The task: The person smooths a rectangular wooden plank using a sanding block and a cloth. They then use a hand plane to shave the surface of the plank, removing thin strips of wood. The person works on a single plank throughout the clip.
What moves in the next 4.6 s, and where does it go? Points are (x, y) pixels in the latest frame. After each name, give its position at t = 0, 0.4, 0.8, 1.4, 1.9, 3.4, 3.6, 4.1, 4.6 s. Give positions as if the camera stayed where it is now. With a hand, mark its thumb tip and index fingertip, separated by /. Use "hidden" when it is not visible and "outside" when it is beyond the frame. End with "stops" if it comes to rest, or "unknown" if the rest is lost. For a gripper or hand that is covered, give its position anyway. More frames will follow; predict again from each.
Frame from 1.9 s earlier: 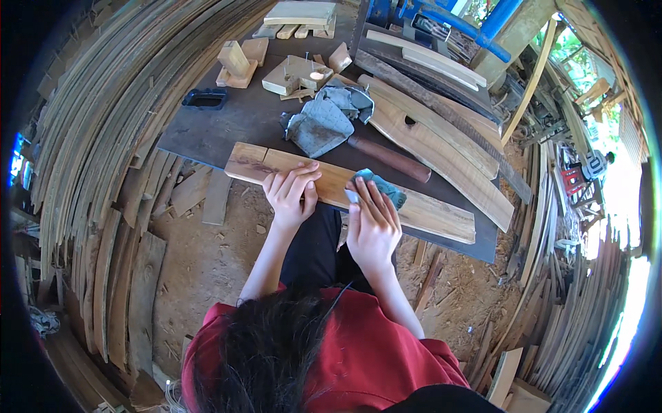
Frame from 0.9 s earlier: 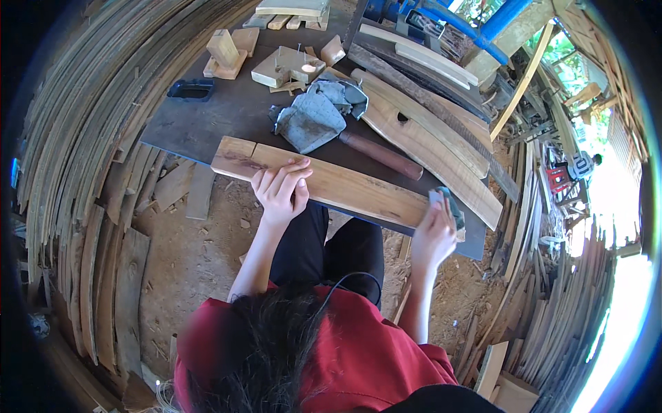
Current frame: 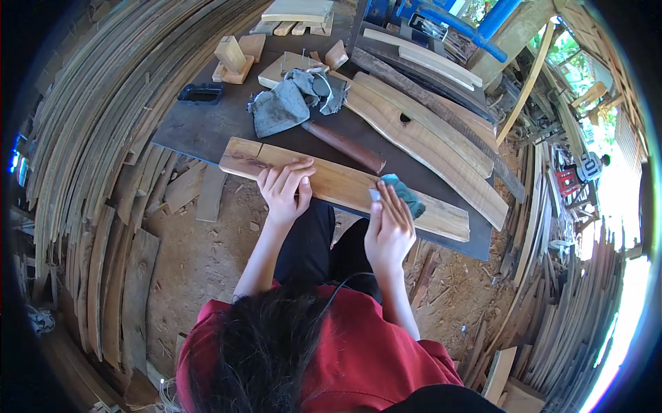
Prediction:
teal sanding pad: (400, 196) (461, 219) (429, 202) (426, 202) (408, 200) (448, 218) (453, 221) (461, 221) (424, 207)
left hand: (304, 174)/(309, 172) (305, 175)/(310, 172) (304, 175)/(308, 172) (304, 175)/(307, 171) (303, 174)/(308, 172) (303, 175)/(308, 172) (304, 175)/(308, 173) (406, 358)/(414, 357) (402, 403)/(409, 397)
right hand: (380, 202)/(378, 188) (451, 217)/(451, 208) (418, 207)/(417, 195) (414, 207)/(414, 196) (394, 204)/(393, 191) (441, 229)/(436, 217) (447, 230)/(441, 218) (457, 229)/(450, 218) (419, 218)/(411, 209)

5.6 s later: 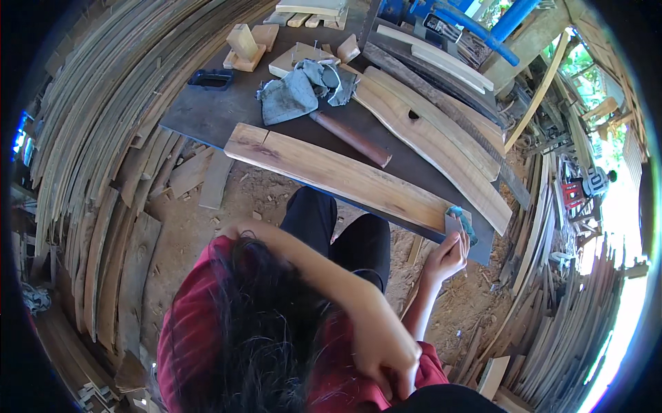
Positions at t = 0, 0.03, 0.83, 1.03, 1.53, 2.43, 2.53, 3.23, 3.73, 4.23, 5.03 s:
left hand: (394, 396)/(393, 387) (397, 396)/(395, 388) (395, 389)/(385, 380) (381, 381)/(370, 372) (422, 403)/(409, 391) (431, 402)/(425, 394) (430, 404)/(423, 395) (387, 390)/(380, 377) (407, 402)/(405, 394) (434, 412)/(436, 407) (443, 394)/(454, 392)

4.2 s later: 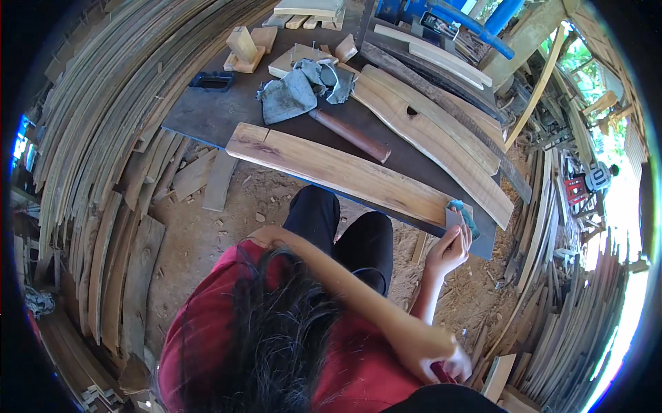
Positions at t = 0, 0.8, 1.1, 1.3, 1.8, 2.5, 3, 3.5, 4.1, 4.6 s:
teal sanding pad: (461, 218) (461, 217) (432, 202) (397, 193) (401, 189) (400, 194) (399, 187) (420, 183) (413, 184) (443, 193)
left hand: (434, 409)/(437, 404) (443, 390)/(455, 388) (383, 215)/(392, 208) (303, 165)/(309, 163) (309, 162)/(310, 163) stops
right hand: (457, 226)/(455, 213) (456, 227)/(455, 213) (417, 209)/(421, 196) (382, 208)/(380, 199) (388, 198)/(387, 189) (384, 208)/(380, 195) (378, 195)/(378, 183) (401, 187)/(401, 176) (393, 189)/(391, 177) (427, 190)/(427, 180)

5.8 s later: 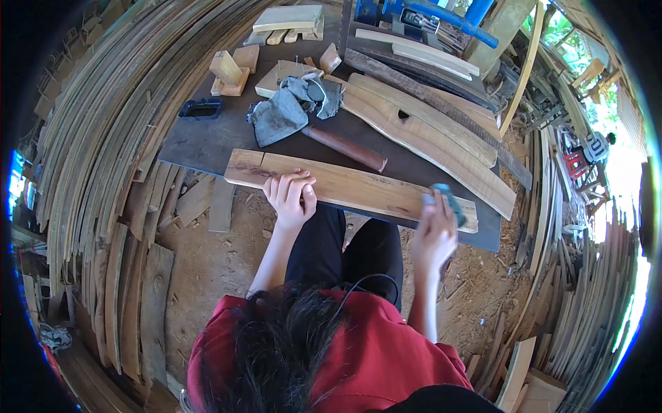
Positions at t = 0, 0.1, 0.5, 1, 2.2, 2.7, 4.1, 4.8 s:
teal sanding pad: (446, 204) (414, 198) (471, 212) (471, 205) (475, 211) (451, 203) (464, 207) (436, 197)
right hand: (431, 206)/(432, 194) (394, 207)/(395, 194) (464, 212)/(462, 202) (467, 208)/(466, 200) (466, 213)/(466, 204) (447, 212)/(445, 200) (455, 210)/(456, 202) (420, 204)/(423, 193)

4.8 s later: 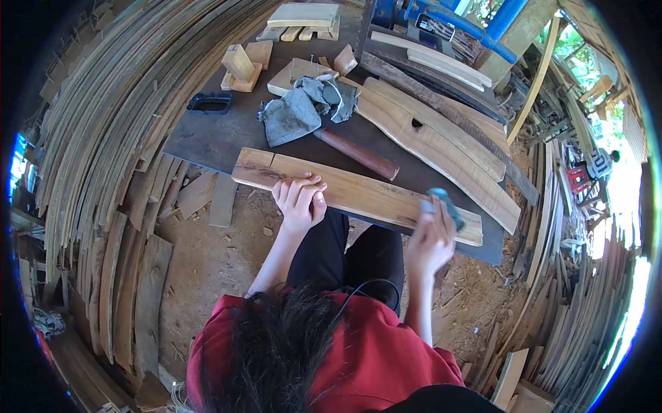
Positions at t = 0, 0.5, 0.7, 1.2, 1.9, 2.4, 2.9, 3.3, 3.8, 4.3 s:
rectangular wooden plank: (358, 194) (357, 189) (359, 191) (370, 200) (365, 195) (367, 200) (356, 191) (361, 196) stops
teal sanding pad: (444, 208) (402, 197) (397, 195) (367, 183) (301, 168) (363, 184) (378, 193) (302, 166) (252, 154) (292, 158)
left hand: (320, 189)/(321, 186) (403, 231)/(411, 198) (408, 230)/(413, 198) (374, 210)/(377, 195) (308, 186)/(309, 182) (363, 204)/(363, 208) (385, 224)/(396, 205) (313, 191)/(323, 175) (258, 171)/(264, 157) (299, 180)/(307, 169)
right hand: (428, 214)/(431, 203) (443, 221)/(443, 201) (479, 228)/(479, 214) (473, 219)/(470, 209) stops

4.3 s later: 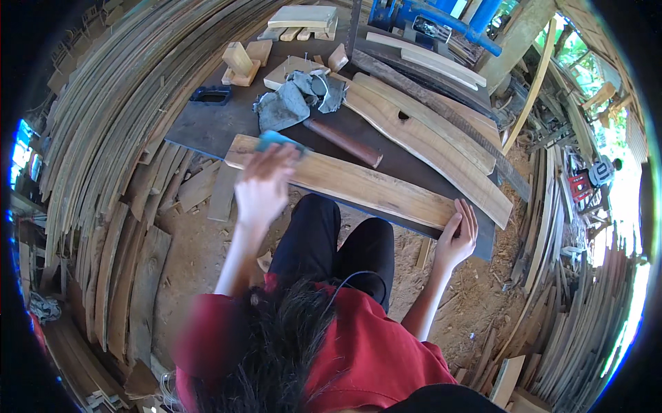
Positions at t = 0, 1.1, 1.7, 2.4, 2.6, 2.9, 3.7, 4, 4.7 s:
rectangular wooden plank: (350, 183) (353, 193) (358, 183) (357, 178) (359, 179) stops
teal sanding pad: (281, 146) (229, 139) (237, 126) (259, 126) (324, 144) (250, 122) (346, 158) (258, 114) (312, 137)
left hand: (287, 167)/(295, 157) (219, 150)/(224, 152) (238, 136)/(245, 126) (260, 145)/(271, 133) (331, 169)/(339, 157) (247, 138)/(259, 132) (351, 176)/(348, 185) (251, 127)/(258, 120) (315, 160)/(318, 160)
right hand: (461, 213)/(459, 201) (460, 233)/(490, 234) (474, 209)/(481, 212) (477, 215)/(484, 216) stops

